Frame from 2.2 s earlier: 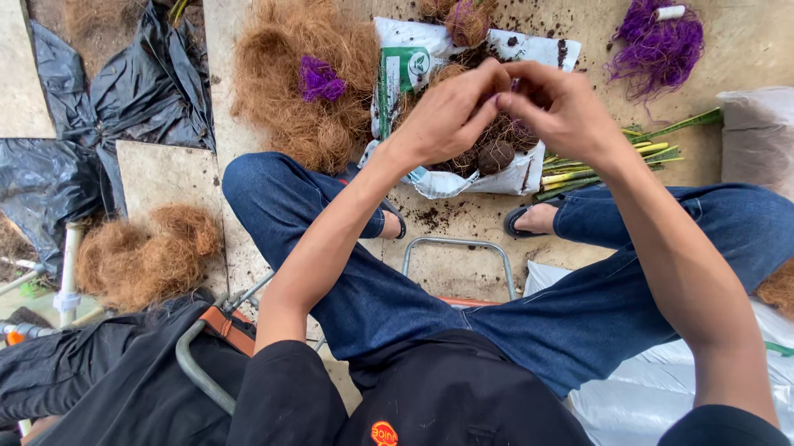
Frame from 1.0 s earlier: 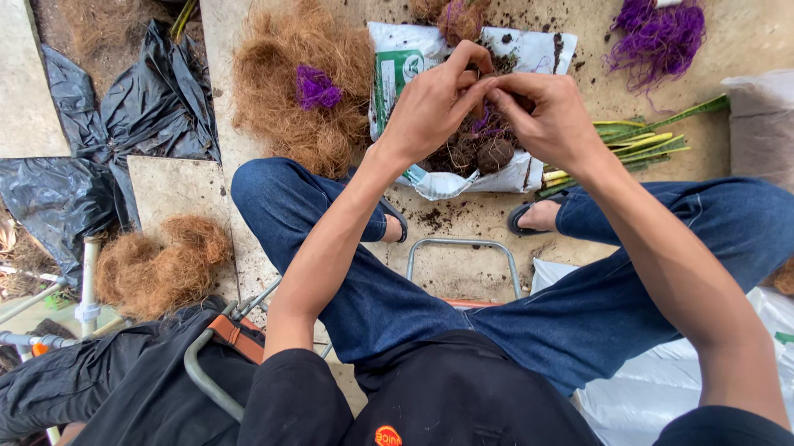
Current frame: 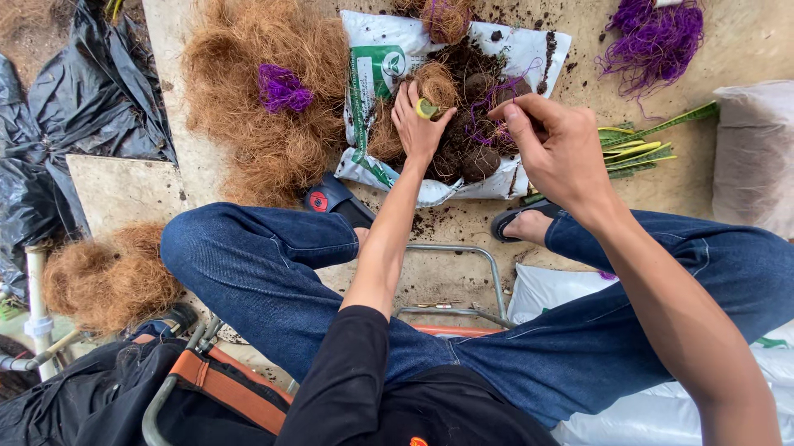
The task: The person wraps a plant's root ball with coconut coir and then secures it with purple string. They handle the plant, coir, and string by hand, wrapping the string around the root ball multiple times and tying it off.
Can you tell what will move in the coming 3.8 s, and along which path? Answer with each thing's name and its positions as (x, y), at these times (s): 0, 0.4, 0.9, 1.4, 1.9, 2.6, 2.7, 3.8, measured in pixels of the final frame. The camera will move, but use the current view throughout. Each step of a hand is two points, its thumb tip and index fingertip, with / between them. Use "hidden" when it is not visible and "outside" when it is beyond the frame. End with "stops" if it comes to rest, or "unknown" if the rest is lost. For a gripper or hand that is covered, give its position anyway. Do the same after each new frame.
snake plant with coir-wrapped root ball: (433, 89) (437, 93) (479, 103) (453, 146) (439, 119) (345, 71) (356, 77) (497, 165)
length of purple string: (496, 114) (499, 119) (512, 154) (507, 169) (487, 167) (486, 167) (486, 167) (531, 103)
left hand: (467, 94)/(408, 55) (465, 92)/(416, 53) (489, 128)/(458, 59) (453, 165)/(428, 79) (410, 130)/(412, 58) (305, 74)/(351, 59) (322, 86)/(354, 46) (498, 159)/(473, 71)
right hand: (508, 109)/(497, 110) (510, 114)/(502, 113) (529, 91)/(527, 72) (522, 102)/(513, 64) (472, 128)/(460, 111) (466, 124)/(484, 87) (483, 109)/(484, 90) (541, 103)/(547, 94)

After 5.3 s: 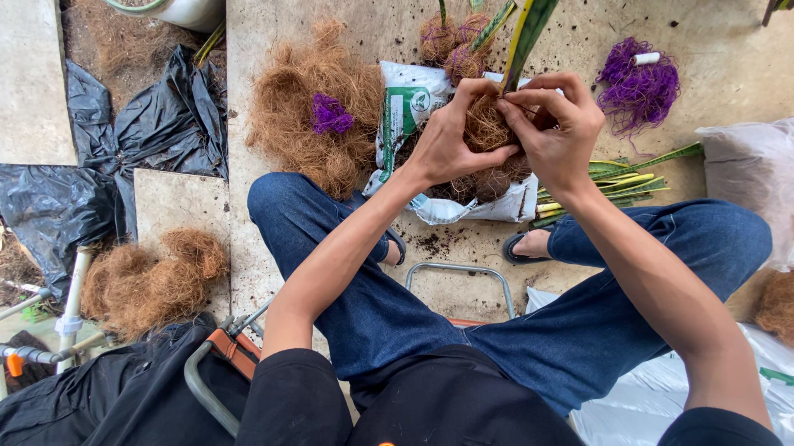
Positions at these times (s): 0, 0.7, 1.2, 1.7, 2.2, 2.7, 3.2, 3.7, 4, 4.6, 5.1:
snake plant with coir-wrapped root ball: (489, 126) (486, 129) (474, 86) (457, 84) (464, 113) (494, 133) (480, 128) (471, 101) (468, 96) (450, 82) (435, 77)
length of purple string: (501, 95) (497, 99) (489, 69) (450, 84) (439, 110) (479, 125) (493, 113) (485, 90) (478, 87) (445, 94) (439, 102)
left hand: (509, 153)/(491, 82) (508, 150)/(493, 90) (476, 93)/(447, 66) (413, 76)/(445, 57) (430, 79)/(468, 81) (471, 103)/(488, 100) (479, 108)/(482, 88) (459, 84)/(458, 62) (450, 82)/(446, 61) (417, 70)/(446, 51) (390, 60)/(441, 53)
right hand: (505, 104)/(514, 95) (502, 107)/(511, 96) (526, 89)/(532, 101) (474, 124)/(467, 125) (500, 100)/(491, 116) (519, 90)/(513, 107) (515, 103)/(502, 108) (507, 108)/(500, 124) (500, 123)/(487, 131) (482, 129)/(475, 135) (483, 123)/(483, 125)

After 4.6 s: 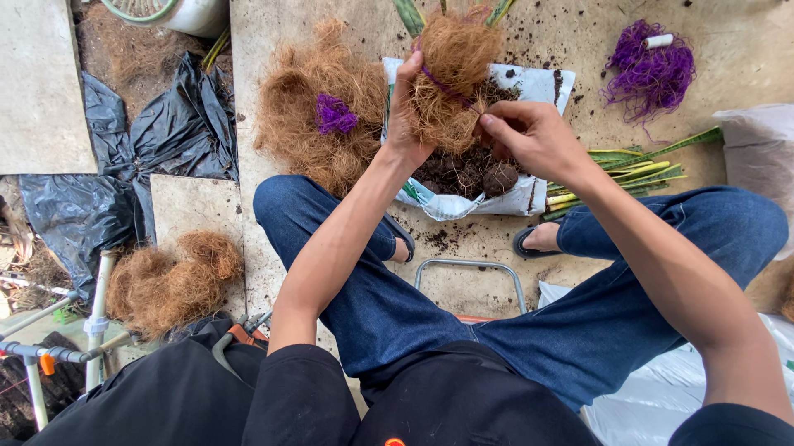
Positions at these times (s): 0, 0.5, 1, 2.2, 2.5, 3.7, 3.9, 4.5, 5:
snake plant with coir-wrapped root ball: (452, 74) (436, 70) (407, 63) (444, 90) (470, 120) (480, 94) (492, 103) (489, 101) (486, 92)
length of purple string: (447, 87) (441, 94) (441, 88) (509, 83) (518, 94) (449, 84) (465, 97) (475, 92) (479, 89)
left hand: (417, 63)/(447, 43) (389, 55)/(442, 45) (355, 52)/(410, 34) (389, 61)/(465, 57) (437, 83)/(494, 84) (455, 102)/(446, 52) (480, 119)/(460, 67) (494, 129)/(480, 58) (498, 126)/(476, 65)
right hand: (486, 121)/(479, 127) (486, 114)/(487, 116) (503, 98)/(503, 93) (552, 54)/(545, 81) (540, 66)/(534, 91) (540, 108)/(499, 109) (508, 109)/(500, 92) (517, 99)/(509, 82) (504, 116)/(518, 62)

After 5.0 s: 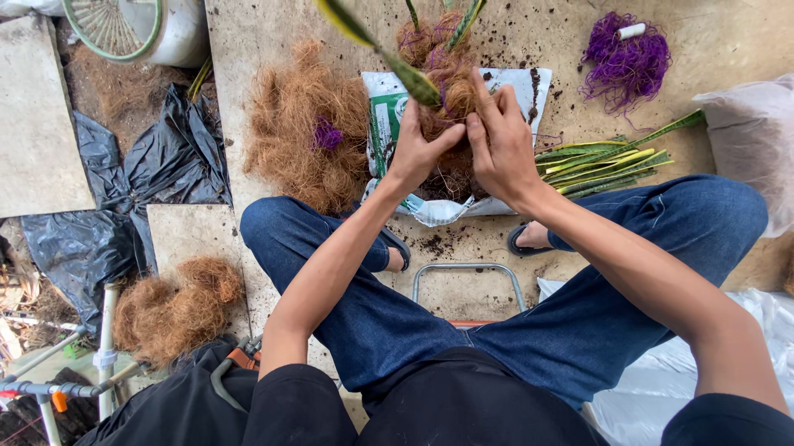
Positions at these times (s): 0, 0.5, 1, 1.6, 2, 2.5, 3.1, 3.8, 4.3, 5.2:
snake plant with coir-wrapped root ball: (452, 99) (433, 98) (425, 103) (417, 86) (421, 89) (416, 83) (440, 78) (419, 78) (430, 83) (460, 130)
length of purple string: (444, 97) (455, 97) (427, 91) (417, 105) (428, 115) (421, 99) (471, 103) (435, 92) (437, 97) (488, 99)
left hand: (468, 130)/(441, 73) (445, 105)/(420, 69) (415, 101)/(407, 79) (370, 86)/(390, 63) (375, 87)/(412, 66) (373, 80)/(428, 67) (429, 87)/(416, 47) (383, 73)/(414, 63) (387, 85)/(434, 78) (451, 102)/(467, 101)
right hand: (471, 120)/(478, 67) (477, 132)/(466, 83) (441, 149)/(429, 160) (458, 142)/(448, 139) (472, 128)/(468, 123) (457, 124)/(447, 131) (485, 113)/(467, 110) (458, 154)/(447, 154) (465, 113)/(455, 118) (510, 71)/(504, 87)

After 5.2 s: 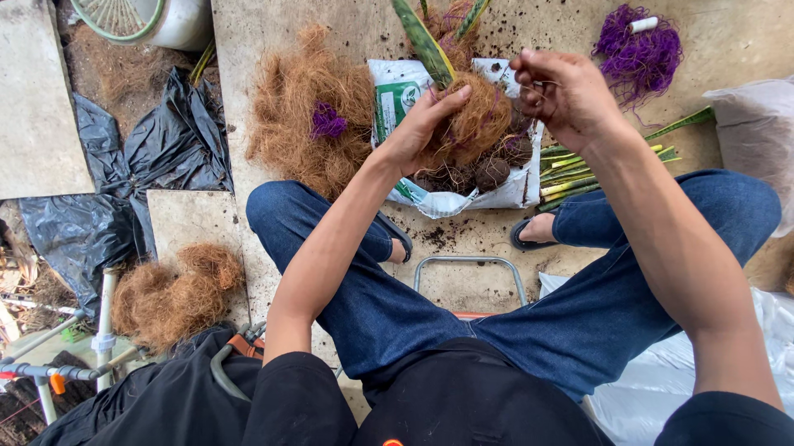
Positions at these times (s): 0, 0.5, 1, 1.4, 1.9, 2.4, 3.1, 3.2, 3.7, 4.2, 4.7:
snake plant with coir-wrapped root ball: (471, 118) (459, 88) (458, 65) (452, 58) (452, 55) (453, 59) (465, 100) (464, 101) (466, 111) (453, 100) (458, 110)
length of purple string: (501, 87) (488, 80) (475, 65) (452, 56) (450, 45) (455, 48) (470, 95) (470, 96) (470, 95) (456, 91) (457, 91)
left hand: (465, 88)/(479, 88) (458, 85)/(453, 74) (449, 70)/(438, 55) (429, 60)/(451, 75) (413, 61)/(457, 59) (408, 69)/(461, 66) (440, 89)/(446, 65) (441, 95)/(446, 68) (471, 113)/(464, 67) (454, 90)/(443, 57) (455, 110)/(454, 64)
right hand: (526, 58)/(519, 74) (497, 91)/(487, 100) (474, 106)/(460, 117) (457, 124)/(446, 134) (459, 122)/(457, 118) (472, 105)/(462, 98) (503, 88)/(500, 95) (504, 87)/(503, 96) (511, 70)/(510, 76) (497, 87)/(499, 88) (544, 56)/(529, 33)

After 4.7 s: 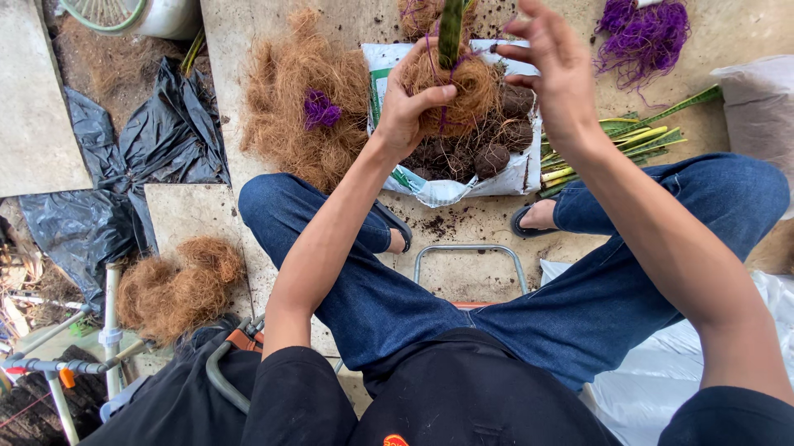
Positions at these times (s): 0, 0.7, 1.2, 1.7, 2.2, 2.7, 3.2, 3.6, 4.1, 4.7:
snake plant with coir-wrapped root ball: (453, 92) (452, 86) (450, 92) (446, 83) (448, 87) (466, 120) (458, 116) (461, 125) (461, 122) (463, 116)
length of purple string: (452, 72) (460, 65) (460, 76) (448, 65) (446, 76) (476, 122) (466, 115) (460, 120) (452, 117) (459, 106)
left hand: (449, 92)/(448, 43) (455, 83)/(449, 46) (442, 63)/(448, 44) (426, 56)/(436, 41) (422, 58)/(432, 55) (449, 78)/(468, 79) (439, 76)/(455, 69) (441, 81)/(454, 89) (429, 88)/(444, 93) (436, 86)/(439, 80)
right hand: (542, 30)/(526, 6) (485, 65)/(486, 54) (477, 84)/(471, 69) (454, 97)/(456, 69) (471, 86)/(477, 53) (486, 59)/(451, 79) (482, 64)/(452, 75) (470, 80)/(452, 101) (489, 70)/(445, 97) (476, 73)/(445, 96)

